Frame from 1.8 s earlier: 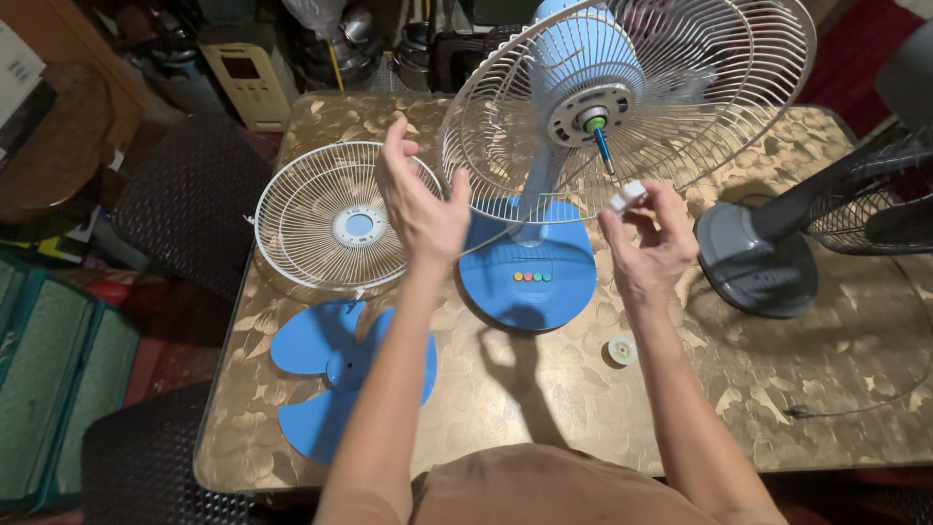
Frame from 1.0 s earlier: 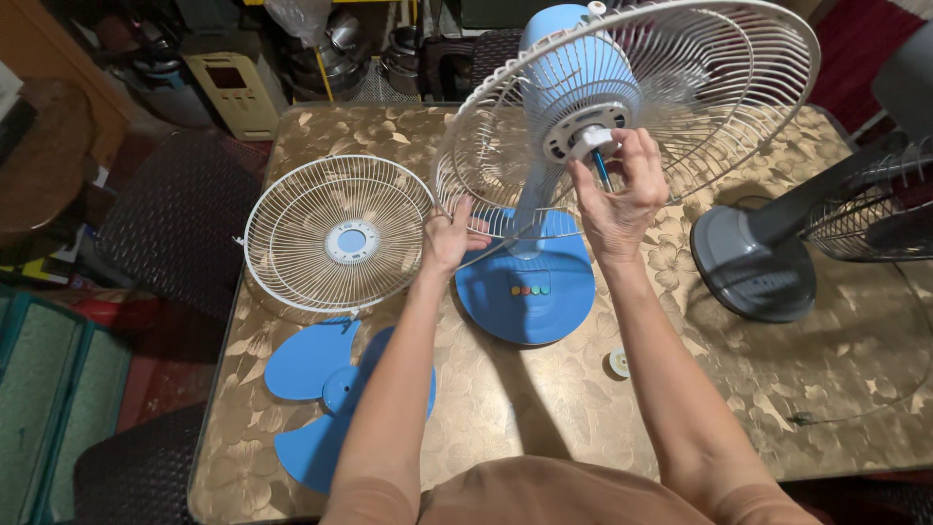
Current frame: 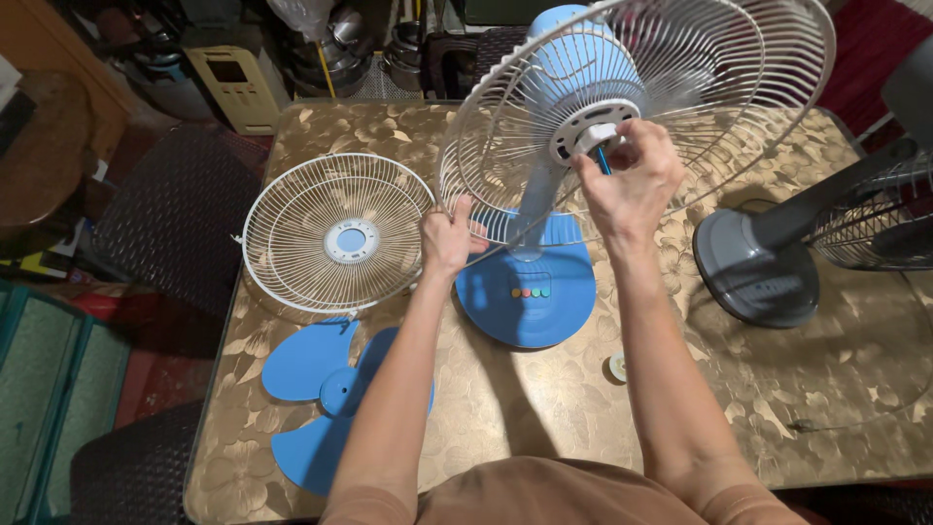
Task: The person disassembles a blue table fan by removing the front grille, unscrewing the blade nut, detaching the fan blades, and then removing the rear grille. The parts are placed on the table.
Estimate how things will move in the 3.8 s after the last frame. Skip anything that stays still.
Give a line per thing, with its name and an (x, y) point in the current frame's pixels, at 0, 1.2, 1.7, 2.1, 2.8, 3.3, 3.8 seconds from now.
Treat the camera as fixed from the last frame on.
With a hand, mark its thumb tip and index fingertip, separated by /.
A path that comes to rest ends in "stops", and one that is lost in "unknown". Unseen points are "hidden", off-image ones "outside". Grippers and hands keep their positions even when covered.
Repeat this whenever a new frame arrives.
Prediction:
left hand: (464, 197)/(474, 206) (464, 194)/(470, 207) (461, 189)/(467, 203) (462, 184)/(468, 200) (459, 181)/(466, 200) stops
right hand: (581, 153)/(619, 129) (597, 130)/(611, 146) (597, 132)/(616, 146) (591, 155)/(625, 143) (598, 125)/(616, 133) (582, 149)/(620, 131) (578, 158)/(630, 136)

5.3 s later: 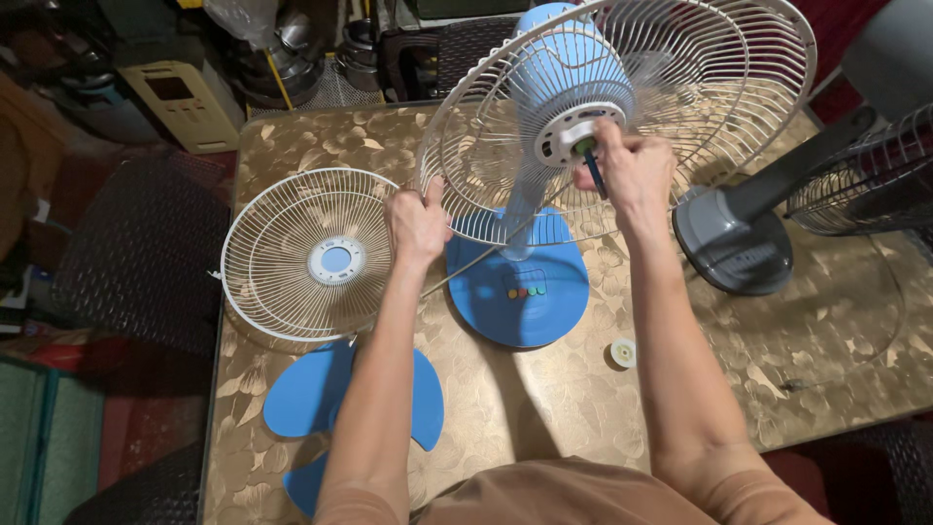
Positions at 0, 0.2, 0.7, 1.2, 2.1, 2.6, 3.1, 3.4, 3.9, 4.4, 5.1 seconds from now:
right hand: (595, 125)/(602, 147) (575, 145)/(616, 125) (591, 132)/(616, 138) (610, 119)/(619, 125) (563, 146)/(592, 121) (574, 147)/(609, 128) (598, 125)/(607, 135) (561, 144)/(597, 122) (577, 139)/(592, 138) (552, 151)/(608, 133) (592, 142)/(612, 140)

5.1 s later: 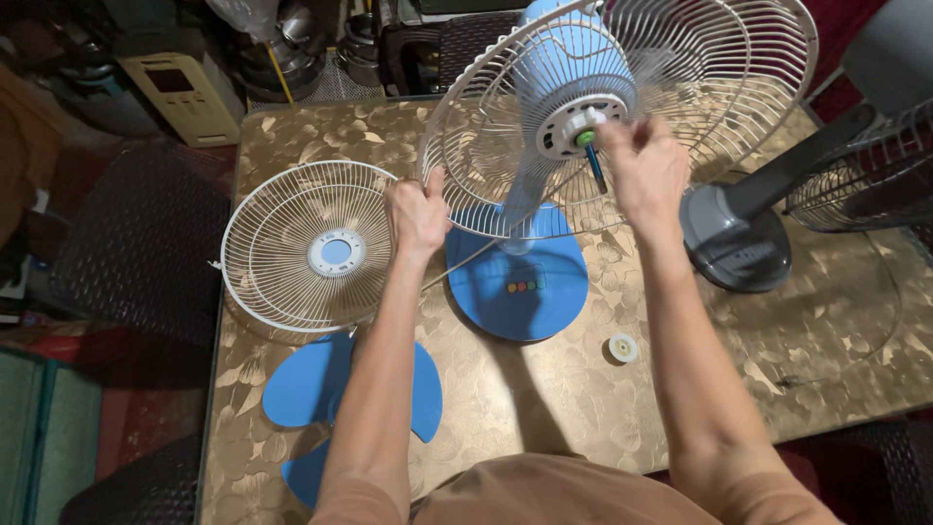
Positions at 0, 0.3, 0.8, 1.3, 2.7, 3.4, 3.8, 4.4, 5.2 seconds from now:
white rear fan grille with open hub: (617, 102) (620, 98) (621, 99) (613, 98) (621, 104) (619, 102) (619, 103) (614, 106) (602, 114)
left hand: (441, 164)/(445, 205) (443, 164)/(447, 208) (441, 165)/(444, 208) (439, 165)/(442, 208) (443, 165)/(446, 206) (442, 163)/(445, 203) (443, 165)/(445, 203) (450, 181)/(441, 178) (436, 315)/(436, 313)
right hand: (599, 134)/(618, 133) (575, 139)/(600, 120) (576, 125)/(595, 144) (590, 113)/(575, 133) (611, 114)/(591, 137) (612, 109)/(598, 142) (615, 113)/(590, 139) (623, 136)/(591, 162) (517, 327)/(507, 330)

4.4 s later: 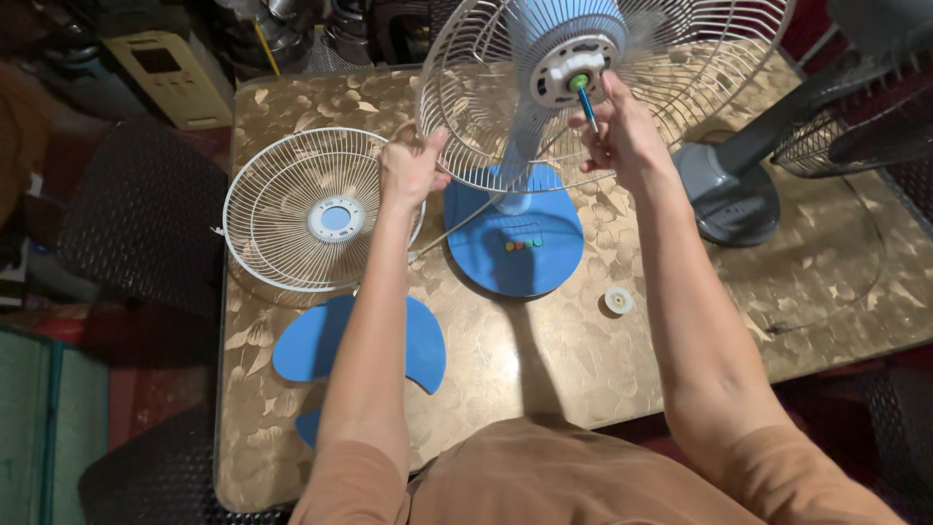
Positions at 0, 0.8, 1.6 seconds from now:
blue three-blade fan propeller: (356, 359) (356, 359) (410, 364)
left hand: (442, 132)/(433, 131) (434, 272)/(433, 271) (434, 302)/(442, 292)
right hand: (611, 77)/(581, 108) (513, 280)/(503, 284) (469, 321)/(475, 304)

